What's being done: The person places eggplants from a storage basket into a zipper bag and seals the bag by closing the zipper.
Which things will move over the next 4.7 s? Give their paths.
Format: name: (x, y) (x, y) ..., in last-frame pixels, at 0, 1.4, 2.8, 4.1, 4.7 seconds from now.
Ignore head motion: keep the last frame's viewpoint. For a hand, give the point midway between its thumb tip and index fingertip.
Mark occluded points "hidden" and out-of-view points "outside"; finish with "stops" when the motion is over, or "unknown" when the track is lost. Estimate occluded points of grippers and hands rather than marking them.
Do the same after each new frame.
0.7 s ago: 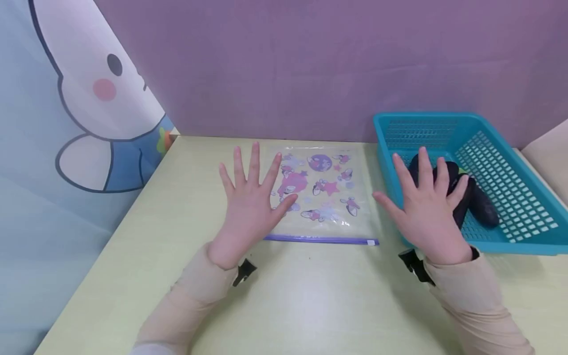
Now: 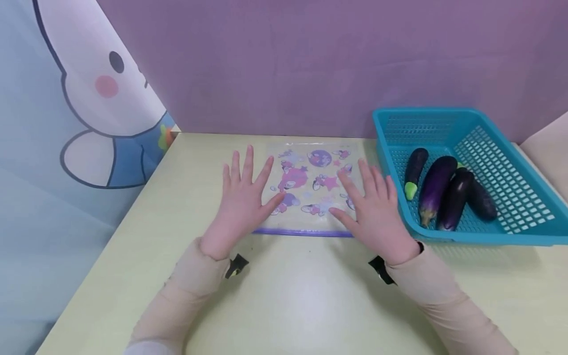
left hand: (275, 177) (279, 224) (282, 218) (283, 211) (282, 191)
right hand: (335, 193) (322, 228) (322, 226) (326, 198) (327, 201)

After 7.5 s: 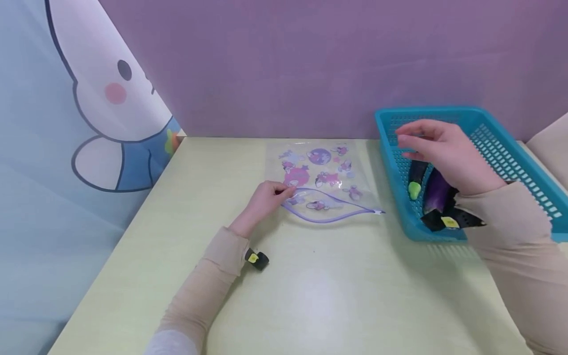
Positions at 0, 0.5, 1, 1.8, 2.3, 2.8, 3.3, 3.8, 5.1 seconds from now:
small eggplant with bright green stem: (417, 175) (417, 175) (417, 175) (417, 175) (417, 175) (417, 171) (415, 170) (414, 170) (408, 160)
right hand: (396, 136) (410, 130) (415, 133) (421, 149) (418, 158) (415, 166) (414, 162) (409, 167) (404, 158)

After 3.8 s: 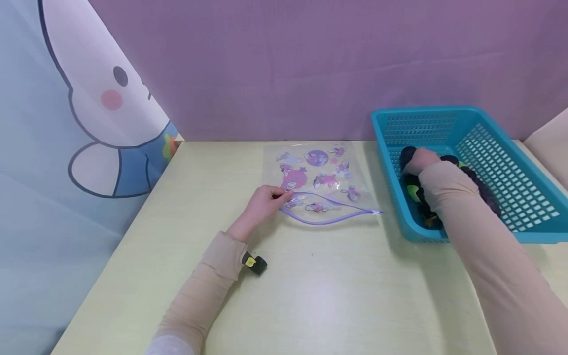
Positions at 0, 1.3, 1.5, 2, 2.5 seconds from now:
small eggplant with bright green stem: (410, 172) (403, 161) (403, 158) (404, 145) (406, 142)
right hand: (406, 168) (401, 159) (403, 153) (401, 140) (409, 133)

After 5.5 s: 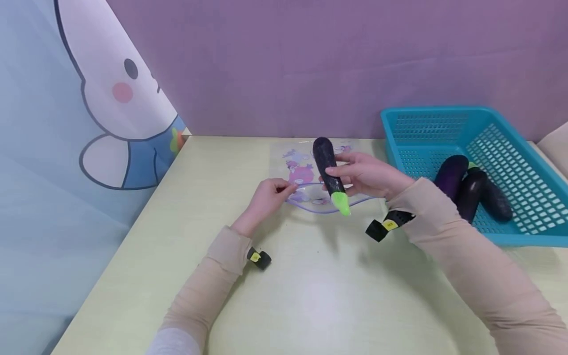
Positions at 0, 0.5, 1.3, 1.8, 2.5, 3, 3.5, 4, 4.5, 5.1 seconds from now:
small eggplant with bright green stem: (330, 175) (323, 200) (319, 216) (315, 211) (313, 202) (311, 190) (307, 185) (303, 180) (298, 180) (288, 178)
left hand: (295, 189) (294, 188) (294, 186) (297, 189) (300, 189) (300, 190) (301, 191) (300, 191) (300, 194) (302, 198)
right hand: (324, 165) (316, 189) (310, 212) (307, 207) (308, 195) (304, 186) unknown

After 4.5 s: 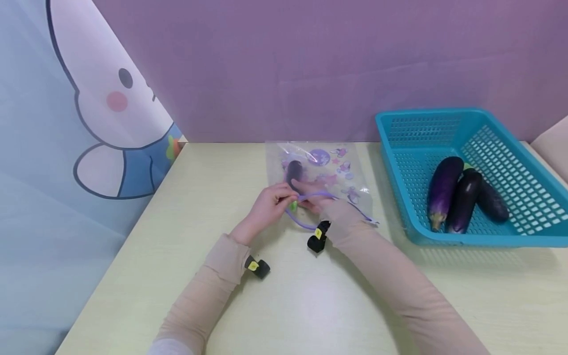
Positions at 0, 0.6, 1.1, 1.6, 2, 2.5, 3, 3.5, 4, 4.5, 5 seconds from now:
small eggplant with bright green stem: (294, 184) (284, 183) (278, 183) (275, 183) stops
right hand: (287, 186) (281, 190) (281, 195) (282, 196) (281, 196) (281, 197) (285, 198) (293, 211) (298, 222) (305, 225) (312, 224)

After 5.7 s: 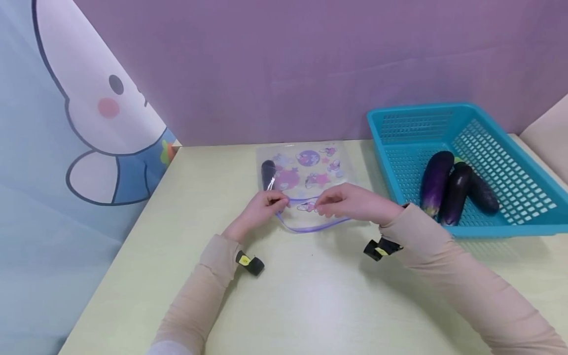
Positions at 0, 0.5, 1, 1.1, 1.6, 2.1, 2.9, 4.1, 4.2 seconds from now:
right hand: (315, 210) (322, 192) (342, 163) (347, 159) (381, 145) (399, 146) (421, 152) (436, 167) (436, 167)

